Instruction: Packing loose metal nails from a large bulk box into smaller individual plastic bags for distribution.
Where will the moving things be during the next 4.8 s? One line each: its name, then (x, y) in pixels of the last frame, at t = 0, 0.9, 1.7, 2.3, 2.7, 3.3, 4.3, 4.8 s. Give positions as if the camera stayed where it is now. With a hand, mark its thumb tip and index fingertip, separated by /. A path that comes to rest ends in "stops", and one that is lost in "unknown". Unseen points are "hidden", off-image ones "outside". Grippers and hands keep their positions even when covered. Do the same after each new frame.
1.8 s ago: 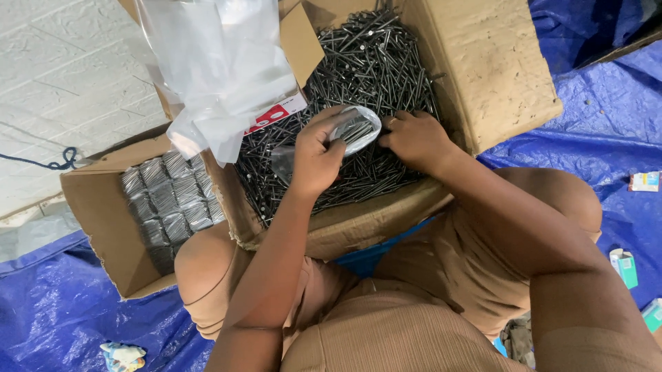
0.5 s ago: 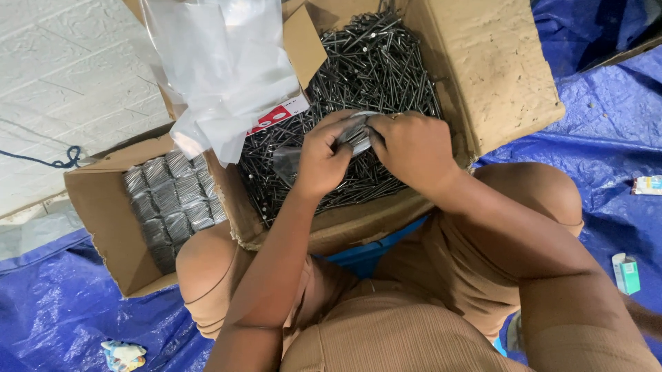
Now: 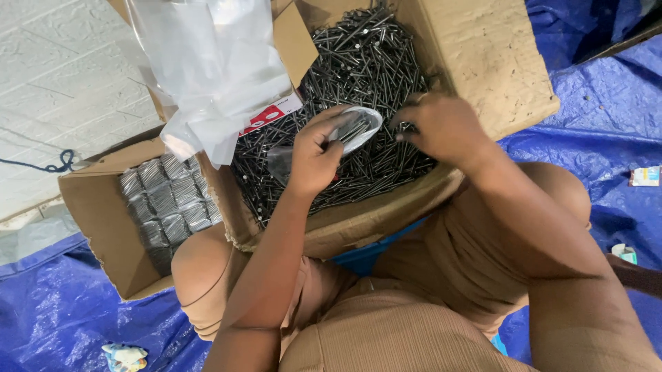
right hand: (404, 136)/(399, 123) (391, 122)/(388, 113) (348, 124)/(351, 120) (392, 108)/(388, 99) (413, 125)/(400, 127) (404, 141)/(398, 133) (352, 136)/(351, 142) (393, 142)/(393, 131)

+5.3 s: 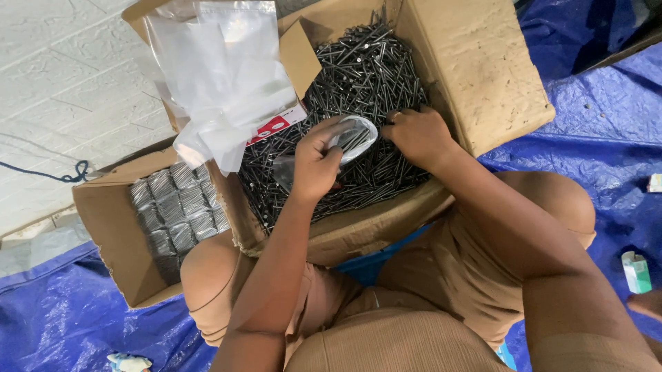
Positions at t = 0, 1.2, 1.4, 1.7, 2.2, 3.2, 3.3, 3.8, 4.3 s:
right hand: (400, 133)/(388, 135) (361, 140)/(361, 148) (359, 142)/(356, 151) (377, 137)/(362, 138) (420, 124)/(408, 118) (379, 135)/(363, 128) (362, 142)/(347, 138) (366, 129)/(351, 131) (385, 121)/(385, 104)

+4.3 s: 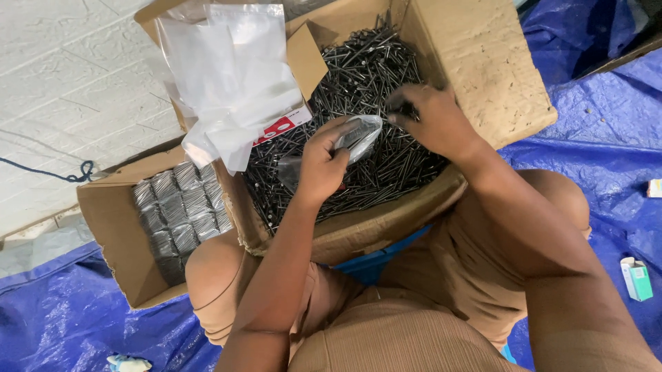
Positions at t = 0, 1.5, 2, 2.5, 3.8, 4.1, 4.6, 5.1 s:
right hand: (388, 121)/(388, 105) (369, 145)/(366, 151) (401, 145)/(394, 121) (397, 121)/(397, 109) (403, 132)/(398, 120) (394, 119)/(391, 87) (360, 136)/(369, 126) (389, 107)/(388, 99)

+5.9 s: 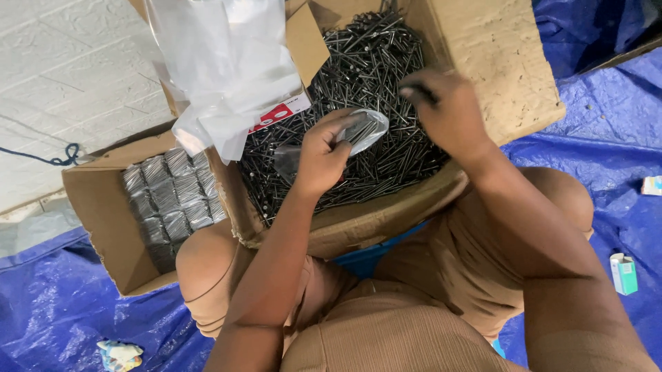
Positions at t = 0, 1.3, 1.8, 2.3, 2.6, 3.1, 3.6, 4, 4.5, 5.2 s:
small clear plastic bag of nails: (354, 134) (357, 133) (355, 134) (352, 133) (349, 134) (353, 134) (352, 135) (348, 134) (346, 136) (340, 135)
metal nail: hidden hidden hidden (407, 103) (362, 126) hidden hidden hidden hidden hidden
left hand: (344, 151)/(363, 118) (343, 145)/(367, 113) (343, 147)/(367, 116) (342, 149)/(360, 114) (340, 145)/(362, 113) (341, 144)/(363, 112) (341, 145)/(363, 113) (340, 143)/(362, 111) (335, 144)/(353, 121) (331, 141)/(350, 113)
right hand: (407, 94)/(401, 84) (414, 121)/(409, 116) (433, 114)/(427, 107) (421, 104)/(420, 93) (375, 130)/(370, 123) (401, 111)/(405, 89) (411, 115)/(407, 97) (392, 151)/(373, 120) (367, 128)/(368, 121) (364, 131)/(353, 133)

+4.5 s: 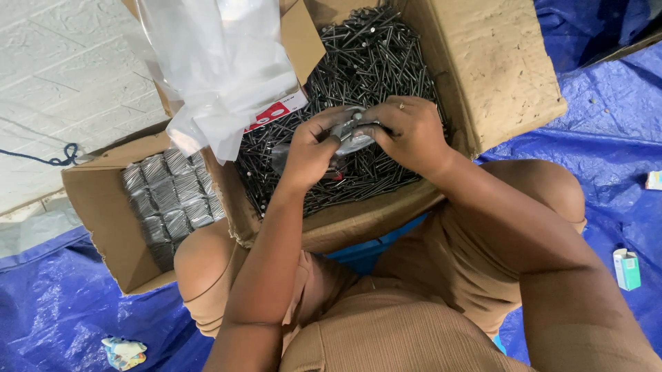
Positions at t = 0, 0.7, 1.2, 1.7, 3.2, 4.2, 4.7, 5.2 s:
small clear plastic bag of nails: (344, 133) (338, 133) (347, 145) (341, 149) (347, 138) stops
left hand: (333, 142)/(351, 118) (329, 138)/(348, 110) (353, 147)/(368, 122) (349, 145)/(359, 128) (338, 143)/(357, 120) (338, 150)/(357, 119) (339, 150)/(362, 118) (341, 154)/(361, 125)
right hand: (365, 126)/(366, 118) (363, 128)/(352, 131) (360, 177)/(347, 142) (359, 157)/(358, 144) (417, 94)/(416, 58) (375, 122)/(369, 118) (410, 123)/(398, 106) (420, 95)/(424, 74)

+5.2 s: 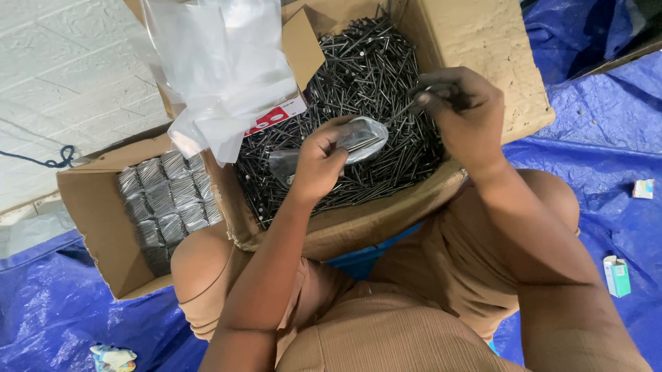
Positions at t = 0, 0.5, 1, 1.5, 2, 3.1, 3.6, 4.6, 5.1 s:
metal nail: hidden hidden hidden hidden hidden hidden hidden (406, 99) (357, 139)
right hand: (419, 100)/(423, 80) (373, 129)/(380, 123) (379, 140)/(377, 135) (414, 130)/(400, 122) (421, 127)/(418, 113) (406, 138)/(404, 119) (414, 139)/(418, 131) (404, 112)/(408, 66) (363, 145)/(369, 139)

